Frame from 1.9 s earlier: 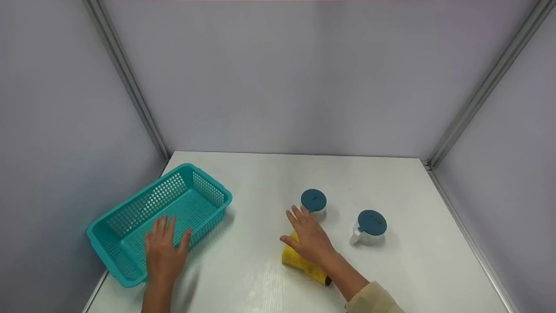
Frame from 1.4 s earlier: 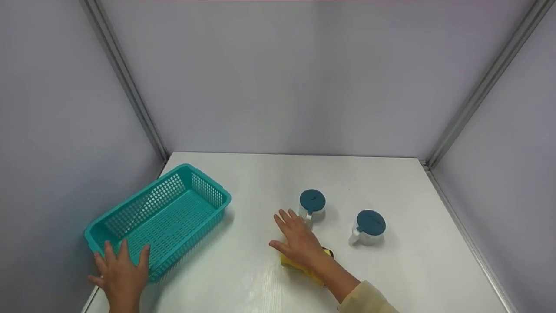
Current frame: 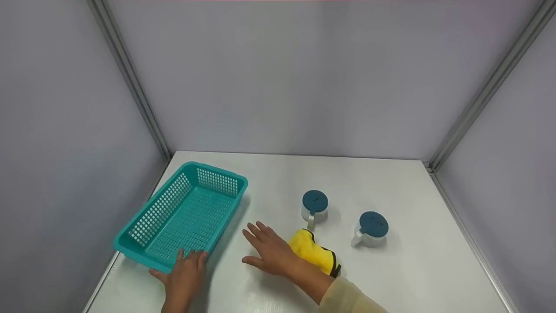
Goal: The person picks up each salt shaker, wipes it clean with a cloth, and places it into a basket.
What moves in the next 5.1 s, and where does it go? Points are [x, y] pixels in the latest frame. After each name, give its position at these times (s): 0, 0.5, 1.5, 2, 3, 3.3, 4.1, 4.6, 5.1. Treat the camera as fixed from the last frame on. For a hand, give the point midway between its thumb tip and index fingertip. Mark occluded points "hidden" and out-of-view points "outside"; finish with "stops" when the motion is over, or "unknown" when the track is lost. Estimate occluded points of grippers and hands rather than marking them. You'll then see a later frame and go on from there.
teal plastic basket: [183, 216] [201, 213] [210, 210] stops
left hand: [202, 255] [227, 248] [223, 240] [181, 230] [178, 232] [177, 231] [179, 234] [176, 242] [177, 236]

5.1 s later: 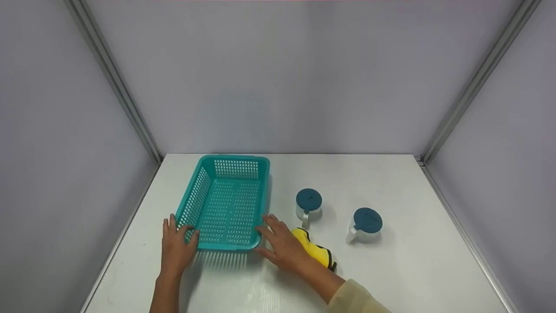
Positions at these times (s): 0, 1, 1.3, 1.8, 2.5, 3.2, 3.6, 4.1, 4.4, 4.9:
yellow cloth with black trim: [313, 250] [294, 251] [297, 249] [301, 249] [314, 251] [327, 255] [330, 258] stops
left hand: [194, 230] [186, 227] [185, 227] [195, 222] [243, 212] [286, 222] [298, 228] [300, 220] [302, 216] [307, 213]
right hand: [254, 237] [289, 247] [294, 252] [302, 250] [316, 250] [329, 252] [331, 257] [330, 258] [326, 259] [325, 258]

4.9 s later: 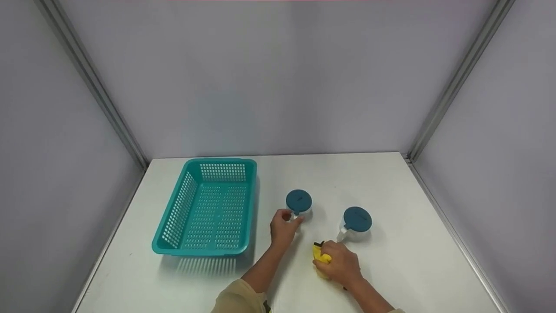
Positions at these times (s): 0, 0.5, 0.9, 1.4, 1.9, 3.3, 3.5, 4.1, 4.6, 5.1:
yellow cloth with black trim: [322, 259] [321, 256] [318, 255] [320, 254] [318, 254] [317, 254] [316, 254] [316, 253] [320, 244] [326, 235]
clear salt shaker with blue lid: [299, 205] [299, 205] [297, 208] [294, 211] [293, 213] [290, 215] [290, 215] [293, 218] [299, 216] [302, 218]
left hand: [296, 215] [295, 216] [291, 218] [285, 220] [283, 222] [281, 221] [279, 221] [281, 221] [287, 221] [288, 222]
right hand: [316, 260] [319, 258] [318, 254] [319, 255] [315, 256] [313, 255] [313, 255] [314, 254] [318, 244] [325, 235]

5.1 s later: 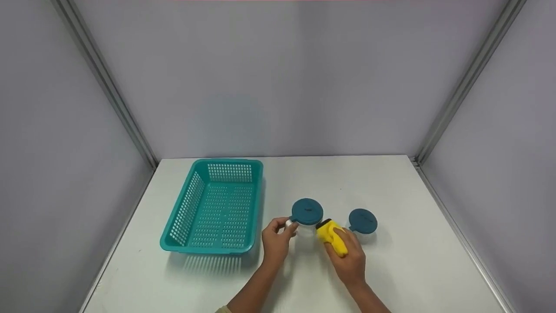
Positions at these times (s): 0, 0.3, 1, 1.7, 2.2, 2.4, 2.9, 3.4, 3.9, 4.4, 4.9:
yellow cloth with black trim: [331, 236] [327, 233] [310, 237] [298, 240] [296, 244] [298, 244] [306, 237] [312, 231] [316, 224] [314, 228] [308, 235]
clear salt shaker with blue lid: [307, 218] [303, 219] [294, 217] [294, 216] [293, 216] [292, 215] [292, 216] [291, 219] [293, 220] [293, 220] [289, 217]
left hand: [293, 222] [290, 224] [282, 226] [282, 225] [280, 224] [280, 223] [279, 224] [279, 226] [281, 227] [280, 227] [276, 224]
right hand: [330, 236] [323, 233] [306, 236] [296, 241] [293, 246] [295, 246] [304, 236] [310, 229] [312, 221] [310, 225] [304, 232]

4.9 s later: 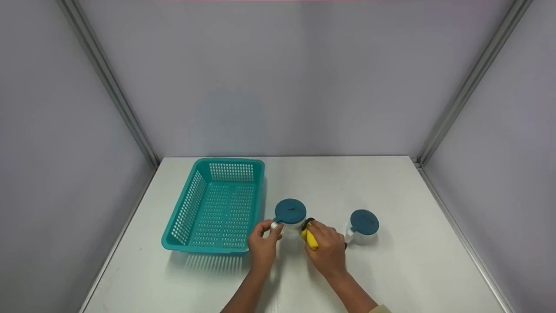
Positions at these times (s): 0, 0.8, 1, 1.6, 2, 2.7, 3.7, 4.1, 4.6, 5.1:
yellow cloth with black trim: [309, 236] [300, 239] [300, 239] [297, 240] [295, 239] [294, 243] [293, 250] [295, 247] [300, 243] [305, 240]
right hand: [305, 232] [296, 240] [296, 240] [293, 241] [291, 240] [288, 244] [284, 250] [290, 249] [297, 242] [302, 237]

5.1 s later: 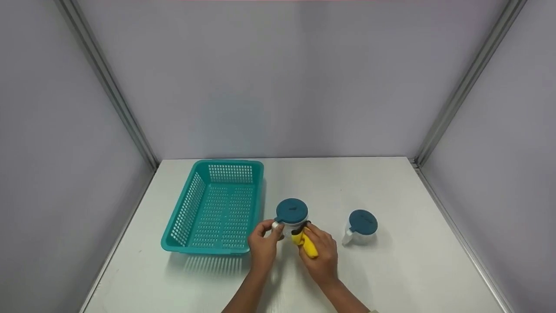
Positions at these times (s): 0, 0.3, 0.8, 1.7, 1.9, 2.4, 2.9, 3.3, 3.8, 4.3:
yellow cloth with black trim: [304, 240] [308, 238] [316, 233] [322, 229] [325, 227] stops
clear salt shaker with blue lid: [292, 217] [292, 217] [292, 219] [294, 223] [296, 224] [299, 226] stops
right hand: [301, 238] [304, 234] [311, 229] [320, 222] [322, 221] [325, 218] stops

